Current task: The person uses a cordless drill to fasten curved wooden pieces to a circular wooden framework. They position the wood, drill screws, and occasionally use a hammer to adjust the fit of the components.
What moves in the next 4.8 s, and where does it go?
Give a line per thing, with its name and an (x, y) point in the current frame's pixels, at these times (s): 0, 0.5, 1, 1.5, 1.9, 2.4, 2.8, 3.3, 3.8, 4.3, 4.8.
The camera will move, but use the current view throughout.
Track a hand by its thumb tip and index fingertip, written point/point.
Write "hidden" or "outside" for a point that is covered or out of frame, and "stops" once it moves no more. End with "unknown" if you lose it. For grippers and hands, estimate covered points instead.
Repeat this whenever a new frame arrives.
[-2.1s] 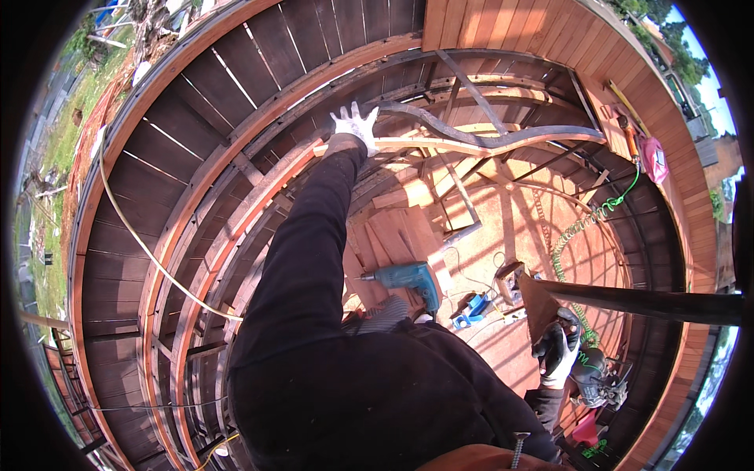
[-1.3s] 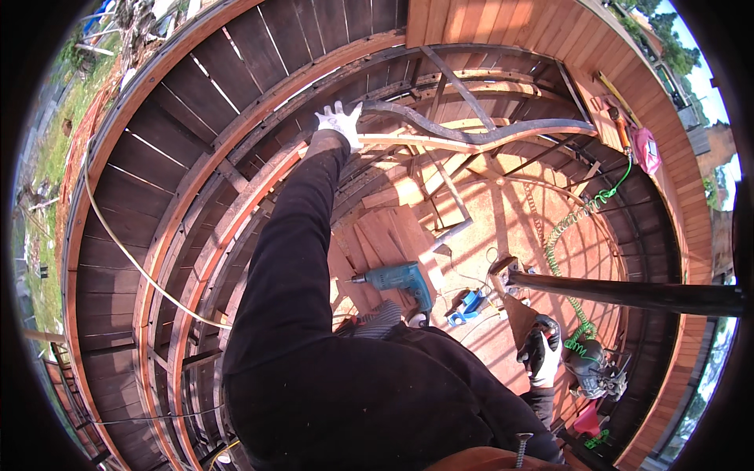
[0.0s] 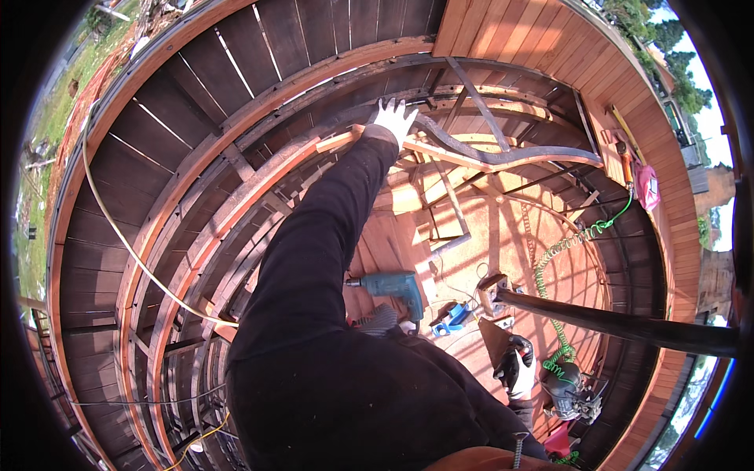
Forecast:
hand saw: (496, 343) (493, 333) (490, 336) (488, 345) (487, 348) (484, 352) (486, 361) (517, 334) (550, 295) (632, 267) (607, 147)
left hand: (405, 133)/(415, 106) (410, 141)/(413, 107) (408, 136)/(413, 109) (407, 134)/(412, 109) (406, 134)/(412, 109) (406, 133)/(411, 109) (401, 141)/(410, 106) (406, 258)/(394, 231) (390, 331)/(382, 331) (365, 335)/(360, 337) (428, 309)/(421, 312)
right hand: (515, 349)/(513, 339) (511, 341)/(509, 332) (501, 346)/(501, 336) (499, 354)/(499, 344) (497, 355)/(497, 346) (493, 358)/(494, 349) (494, 364)/(493, 356) (512, 334)/(511, 323) (545, 281)/(544, 270) (585, 285)/(603, 263) (585, 165)/(584, 146)

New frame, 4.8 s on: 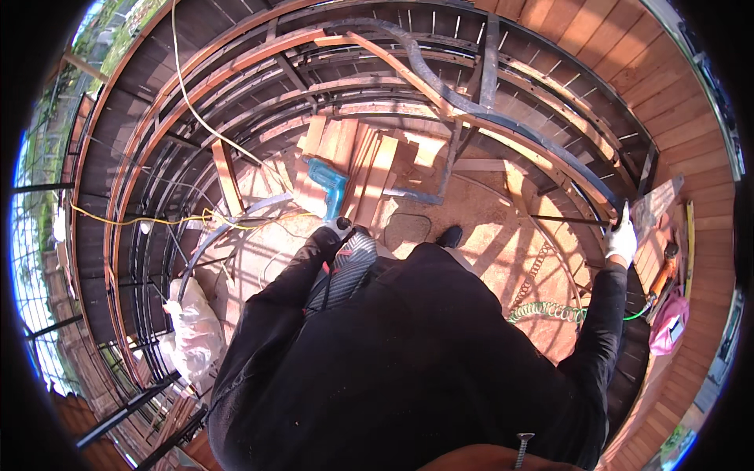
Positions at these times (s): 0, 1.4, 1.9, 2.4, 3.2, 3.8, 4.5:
teal electric drill: (326, 179) (358, 176) (415, 233) (369, 236) (353, 263) (404, 288) (433, 211)
left hand: (350, 231)/(346, 231) (350, 161)/(353, 157) (237, 394)/(271, 419) (175, 216)/(174, 206) (314, 108)/(320, 116) (390, 201)/(403, 206) (446, 183)/(447, 180)
right hand: (613, 218)/(623, 195) (361, 225)/(381, 172) (421, 268)/(420, 243) (365, 270)/(388, 236) (355, 297)/(385, 268) (387, 301)/(429, 288) (619, 286)/(630, 286)

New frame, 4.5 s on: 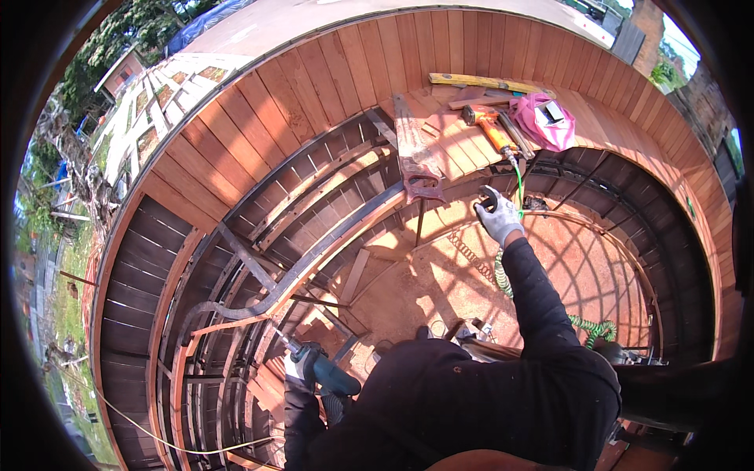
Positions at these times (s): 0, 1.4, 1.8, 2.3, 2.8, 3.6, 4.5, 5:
teal electric drill: (326, 372) (397, 289) (398, 302) (404, 303) (400, 309) (397, 332) (378, 333) (341, 392)
pink plastic bag with box of screws: (544, 121) (467, 135) (453, 149) stops
left hand: (314, 350)/(315, 345) (398, 268)/(390, 271) (396, 281)/(388, 285) (401, 281)/(392, 291) (402, 287)/(393, 300) (395, 316)/(385, 314) (398, 331)/(381, 329) (357, 391)/(344, 386)
right hand: (475, 207)/(482, 190) (506, 146)/(506, 138) (492, 148)/(487, 144) (468, 139)/(464, 137) (474, 132)/(471, 131) (477, 127)/(470, 127) (353, 288)/(351, 298) (309, 361)/(309, 365)

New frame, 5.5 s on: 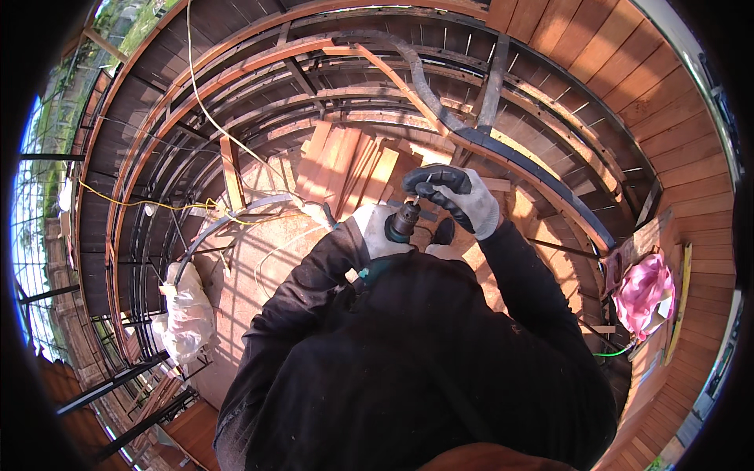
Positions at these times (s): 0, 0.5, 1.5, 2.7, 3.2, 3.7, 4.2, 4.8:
teal electric drill: (397, 231) (380, 209) (390, 195) (387, 189) (387, 188) (386, 188) (383, 181) (379, 184)
left hand: (411, 247)/(408, 229) (389, 176)/(405, 175) (418, 174)/(422, 177) (410, 181)/(416, 176) (411, 179)/(417, 175) (411, 178)/(416, 176) (403, 167)/(409, 170) (401, 168)/(408, 172)
right hand: (436, 190)/(423, 174) (363, 256)/(389, 214) (364, 213)/(408, 206) (362, 207)/(403, 201) (359, 206)/(404, 201) (361, 204)/(405, 199) (358, 198)/(397, 191) (358, 208)/(380, 202)

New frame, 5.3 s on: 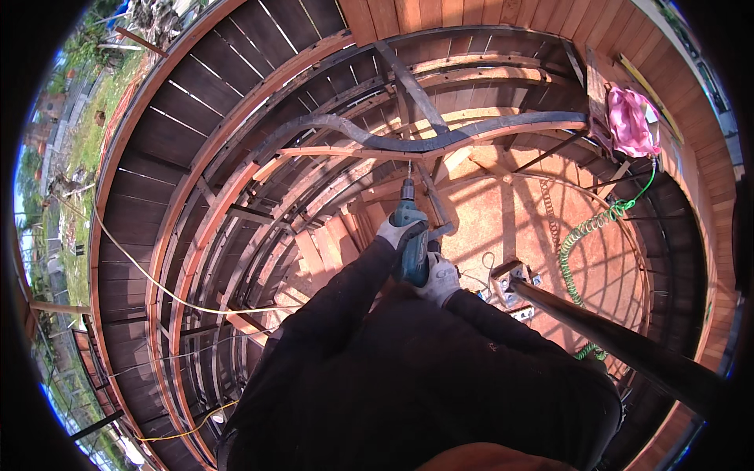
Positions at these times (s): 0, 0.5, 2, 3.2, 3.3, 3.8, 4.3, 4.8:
right hand: (409, 282)/(425, 255) (415, 270)/(432, 248) (410, 280)/(429, 247) (410, 276)/(429, 248) (410, 275)/(428, 248) (409, 275)/(427, 247) (407, 275)/(424, 243) (406, 278)/(427, 239)

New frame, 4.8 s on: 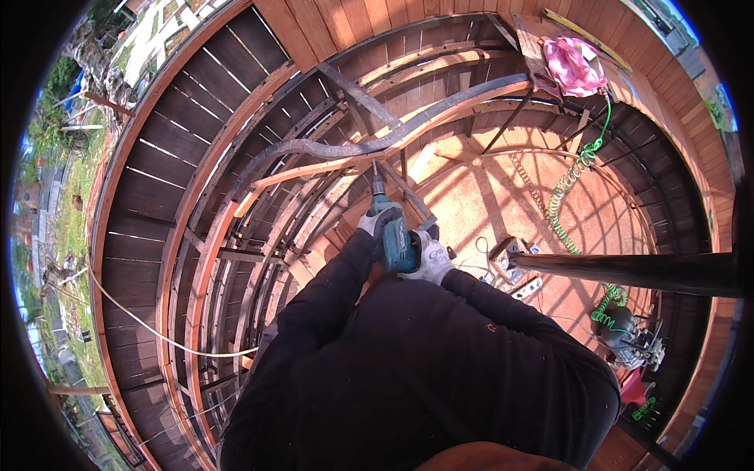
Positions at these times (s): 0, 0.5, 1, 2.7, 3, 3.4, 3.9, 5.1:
teal electric drill: (392, 237) (397, 235) (398, 235) (413, 282) (422, 285) (468, 292) (455, 293) (416, 301)
left hand: (396, 211)/(395, 208) (397, 209)/(397, 207) (400, 210)/(398, 207) (405, 249)/(411, 251) (417, 252)/(422, 252) (466, 287)/(461, 283) (442, 288)/(440, 286) (406, 290)/(410, 291)
right hand: (400, 274)/(410, 231) (406, 272)/(415, 239) (407, 271)/(416, 239) (429, 311)/(426, 276) (445, 300)/(433, 272) (465, 310)/(459, 282) (448, 299)/(448, 283) (423, 307)/(436, 291)

